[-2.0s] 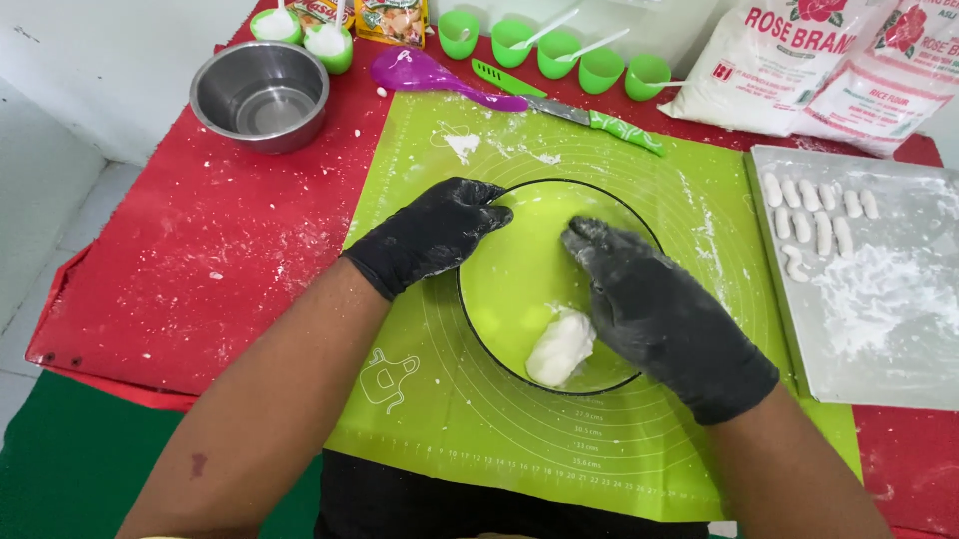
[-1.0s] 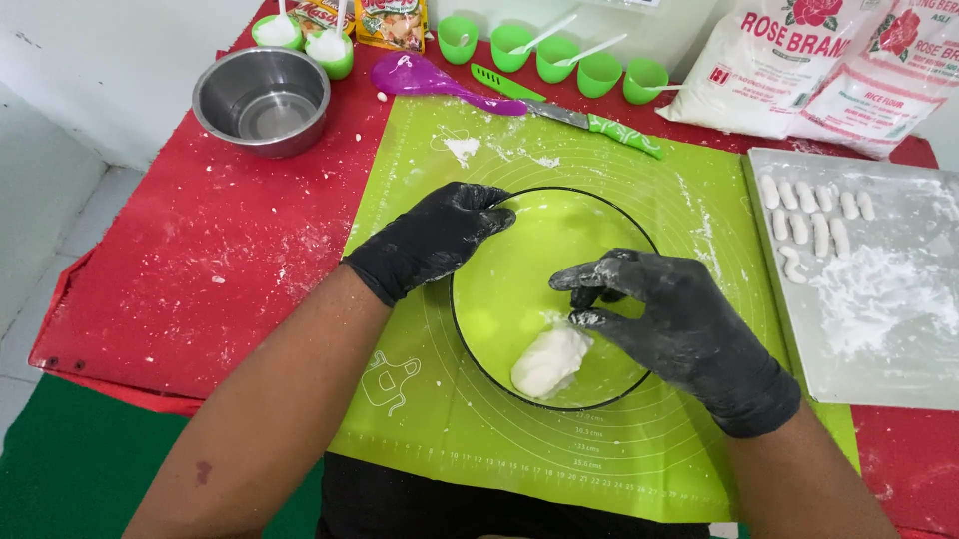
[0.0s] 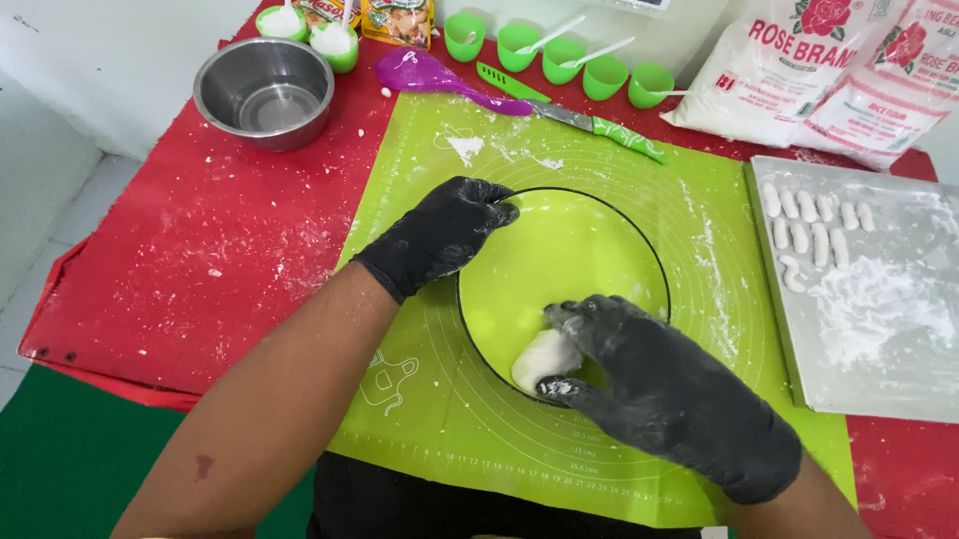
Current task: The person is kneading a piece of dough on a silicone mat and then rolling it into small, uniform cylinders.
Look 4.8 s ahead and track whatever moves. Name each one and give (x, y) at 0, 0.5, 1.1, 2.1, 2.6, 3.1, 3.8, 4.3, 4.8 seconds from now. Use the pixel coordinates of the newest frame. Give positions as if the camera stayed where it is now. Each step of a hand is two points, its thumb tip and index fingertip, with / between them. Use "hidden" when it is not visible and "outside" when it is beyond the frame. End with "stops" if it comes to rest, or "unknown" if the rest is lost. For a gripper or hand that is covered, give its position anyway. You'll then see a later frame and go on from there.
green plate with black rim: (563, 298) (553, 322) (609, 296) (578, 326) (582, 321) (585, 311) (586, 314) (590, 309) (586, 316)
large lump of white dough: (547, 361) (511, 390) (539, 310) (576, 389) (571, 308) (583, 325) (529, 329) (577, 313) (558, 296)
left hand: (519, 212)/(529, 221) (530, 227)/(531, 232) (538, 241)/(546, 211) (525, 237)/(541, 228) (529, 232)/(537, 238) (526, 230)/(532, 243) (524, 229)/(524, 241) (521, 230)/(501, 254) (522, 227)/(487, 249)
right hand: (548, 390)/(548, 314) (533, 418)/(475, 377) (524, 330)/(513, 269) (576, 412)/(534, 375) (570, 319)/(557, 270) (587, 361)/(567, 311) (549, 369)/(522, 292) (583, 339)/(570, 295) (553, 326)/(533, 282)

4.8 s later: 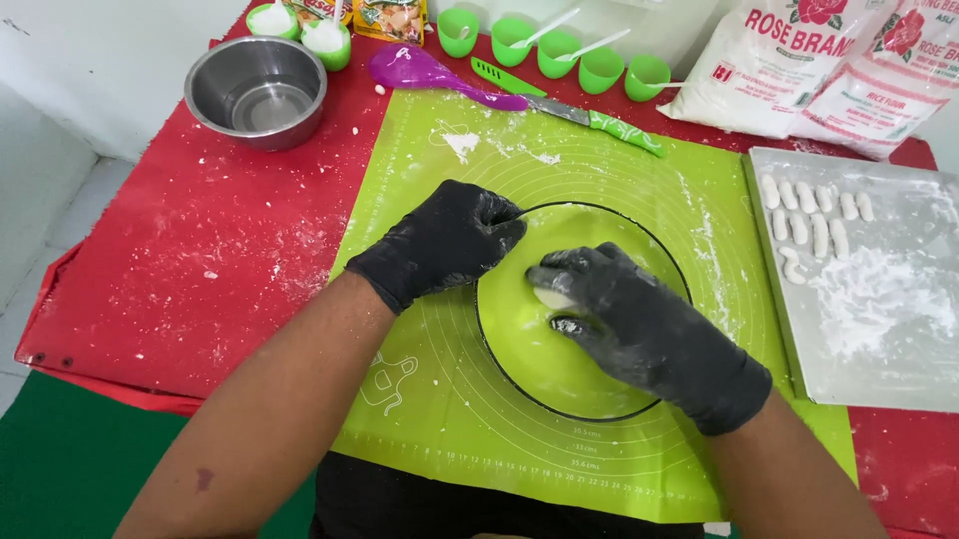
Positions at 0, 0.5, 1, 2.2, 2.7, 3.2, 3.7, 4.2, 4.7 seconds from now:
large lump of white dough: (556, 292) (566, 355) (565, 296) (553, 293) (559, 285) (573, 257) (547, 295) (564, 348) (533, 279)
left hand: (519, 223)/(485, 246) (519, 228)/(525, 238) (518, 221)/(490, 243) (518, 220)/(521, 225) (519, 220)/(504, 240) (518, 219)/(491, 244) (519, 215)/(488, 243) (520, 224)/(518, 230) (522, 220)/(486, 244)
right hand: (551, 322)/(531, 279) (557, 372)/(537, 362) (600, 270)/(580, 239) (549, 311)/(525, 282) (545, 299)/(532, 266) (582, 270)/(574, 227) (553, 314)/(524, 277) (561, 358)/(526, 349) (524, 332)/(517, 261)

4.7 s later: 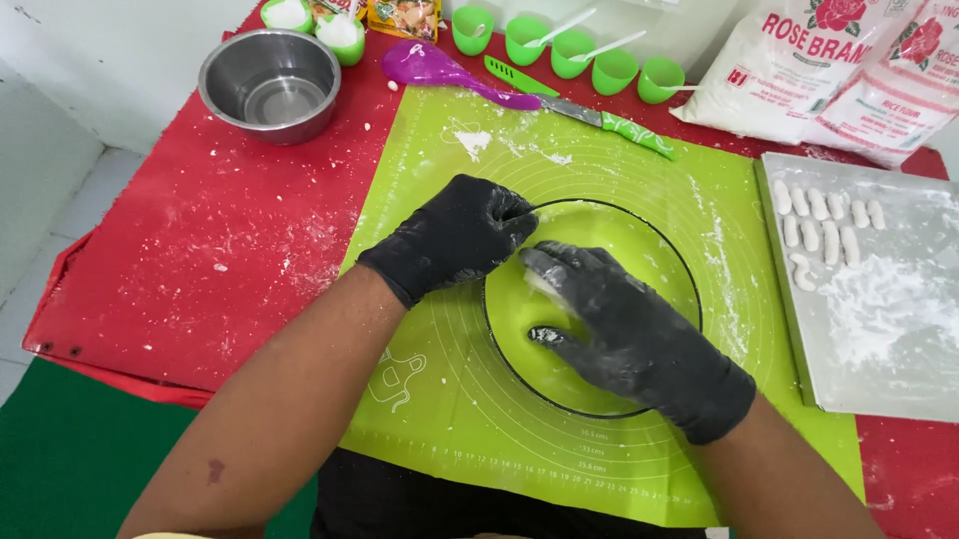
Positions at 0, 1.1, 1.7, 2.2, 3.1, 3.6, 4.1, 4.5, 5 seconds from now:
large lump of white dough: (545, 279) (566, 276) (562, 320) (576, 294) (628, 276) (655, 276) (580, 287) (545, 290) (548, 296)
left hand: (534, 219)/(497, 242) (535, 221)/(525, 239) (531, 225)/(533, 228) (529, 224)/(513, 247) (532, 226)/(531, 224) (533, 225)/(534, 225) (532, 224)/(528, 232) (530, 224)/(524, 233) (528, 225)/(531, 228)
right hand: (534, 331)/(530, 260) (568, 330)/(536, 272) (561, 358)/(538, 297) (588, 315)/(568, 225) (640, 286)/(596, 223) (670, 235)/(620, 220) (581, 292)/(559, 261) (526, 325)/(535, 252) (554, 321)/(538, 252)

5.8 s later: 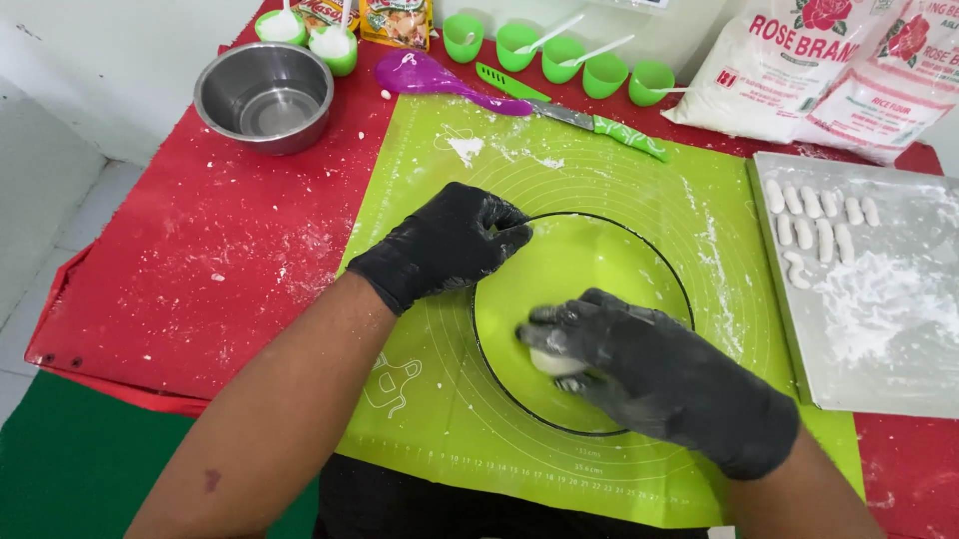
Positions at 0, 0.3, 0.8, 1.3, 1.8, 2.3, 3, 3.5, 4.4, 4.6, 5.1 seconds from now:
large lump of white dough: (557, 358) (594, 304) (561, 299) (560, 282) (550, 295) (572, 337) (556, 281) (557, 330) (576, 281) (549, 284) (547, 280)
right hand: (562, 380)/(526, 333) (577, 346)/(573, 276) (561, 343)/(540, 280) (566, 310)/(559, 257) (559, 339)/(537, 282) (571, 369)/(544, 331) (579, 290)/(570, 245) (583, 359)/(559, 321) (581, 305)/(572, 253) (557, 302)/(570, 245) (583, 299)/(574, 260)

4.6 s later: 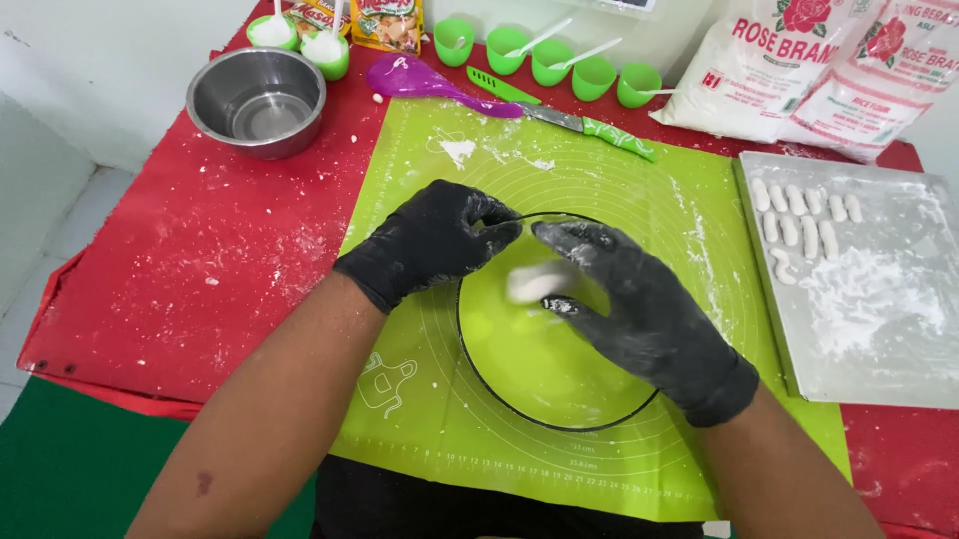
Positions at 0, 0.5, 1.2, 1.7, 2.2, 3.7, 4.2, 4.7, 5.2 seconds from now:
green plate with black rim: (565, 320) (566, 320) (569, 319) (568, 321) (569, 320) (569, 319) (566, 318) (535, 263) (294, 266)
large lump of white dough: (541, 281) (539, 278) (538, 279) (539, 278) (538, 278) (537, 277) (537, 277) (537, 277) (272, 243)
small piece of white dough: hidden hidden hidden hidden (585, 267) (603, 267) (600, 266) (657, 232) (646, 232)
left hand: (514, 230)/(516, 224) (515, 230)/(513, 227) (514, 225)/(515, 226) (513, 227)/(515, 224) (513, 228)/(516, 226) (515, 226)/(515, 226) (513, 226)/(512, 226) (458, 179)/(441, 195) (188, 251)/(201, 223)
right hand: (550, 299)/(560, 243) (575, 296)/(566, 258) (578, 282)/(570, 262) (581, 289)/(568, 261) (576, 276)/(572, 255) (590, 273)/(585, 251) (594, 279)/(598, 246) (639, 247)/(640, 208) (634, 243)/(621, 226)

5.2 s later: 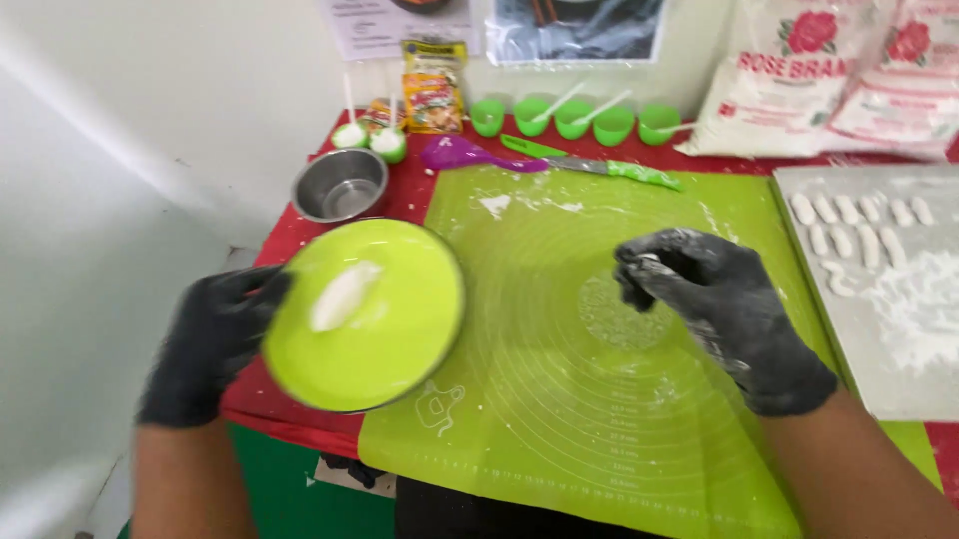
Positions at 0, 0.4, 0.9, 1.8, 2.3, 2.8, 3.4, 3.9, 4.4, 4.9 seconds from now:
green plate with black rim: (363, 314) (295, 323) (285, 324) stops
large lump of white dough: (343, 296) (278, 314) stops
small piece of white dough: (646, 260) (627, 284) (613, 277) (591, 278) (578, 278) (568, 255) hidden hidden (547, 276) (599, 243)
left hand: (287, 307)/(296, 286) (223, 310)/(223, 309) (170, 280)/(171, 268) (527, 194)/(593, 170) (571, 196)/(628, 189) (541, 197)/(595, 177) (519, 183)/(564, 168) (505, 196)/(531, 173) (477, 193)/(508, 163) (559, 202)/(604, 187)
right hand: (635, 271)/(624, 257) (627, 273)/(624, 301) (613, 288)/(595, 268) (543, 336)/(545, 267) (572, 291)/(570, 259) (702, 217)/(671, 188) (553, 212)/(522, 162) (562, 214)/(545, 185) (543, 294)/(544, 266) (584, 255)/(589, 231)

